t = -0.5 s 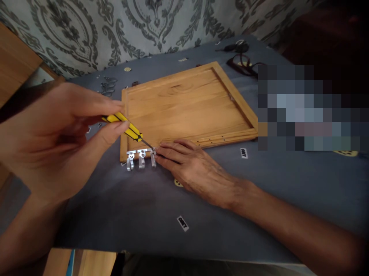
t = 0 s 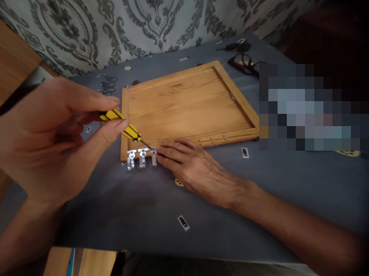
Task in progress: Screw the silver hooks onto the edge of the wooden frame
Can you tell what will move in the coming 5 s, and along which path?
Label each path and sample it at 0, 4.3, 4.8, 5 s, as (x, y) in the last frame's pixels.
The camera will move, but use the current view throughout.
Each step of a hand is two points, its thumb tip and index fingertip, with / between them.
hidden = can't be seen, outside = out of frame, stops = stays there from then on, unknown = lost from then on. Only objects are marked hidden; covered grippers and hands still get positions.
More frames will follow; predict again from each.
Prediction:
yellow and black screwdriver: (133, 133) (134, 134) (121, 128) (121, 129)
left hand: (124, 125)/(108, 98) (128, 124)/(124, 112) (118, 118)/(114, 102) unknown

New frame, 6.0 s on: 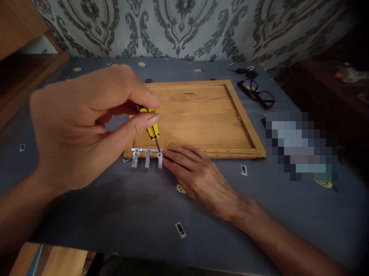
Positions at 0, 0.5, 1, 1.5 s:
left hand: (157, 115)/(158, 111) (159, 121)/(162, 119) unknown

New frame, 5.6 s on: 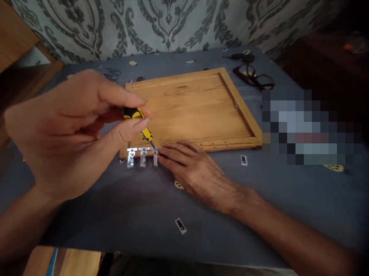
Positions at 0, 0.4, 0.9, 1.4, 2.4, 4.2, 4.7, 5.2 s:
yellow and black screwdriver: hidden hidden hidden hidden hidden hidden (134, 128) (140, 133)

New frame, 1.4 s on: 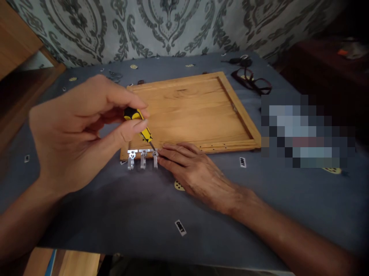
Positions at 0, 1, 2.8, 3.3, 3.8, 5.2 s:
yellow and black screwdriver: hidden hidden hidden (135, 130) (141, 135) (141, 134)

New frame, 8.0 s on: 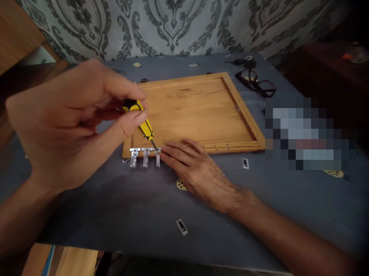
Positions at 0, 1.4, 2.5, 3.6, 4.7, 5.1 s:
yellow and black screwdriver: (148, 131) (150, 134) hidden (146, 129) (154, 119) (159, 127)
left hand: (144, 108)/(146, 102) (147, 123)/(143, 107) unknown

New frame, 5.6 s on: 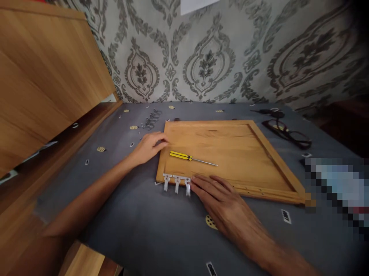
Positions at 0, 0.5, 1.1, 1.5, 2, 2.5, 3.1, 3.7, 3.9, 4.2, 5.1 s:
left hand: (169, 146)/(168, 139) (139, 140)/(138, 134) (141, 146)/(140, 139) (141, 145)/(139, 138) (137, 144)/(135, 138) (139, 141)/(136, 137) (191, 174)/(190, 180) (191, 178)/(189, 184) stops

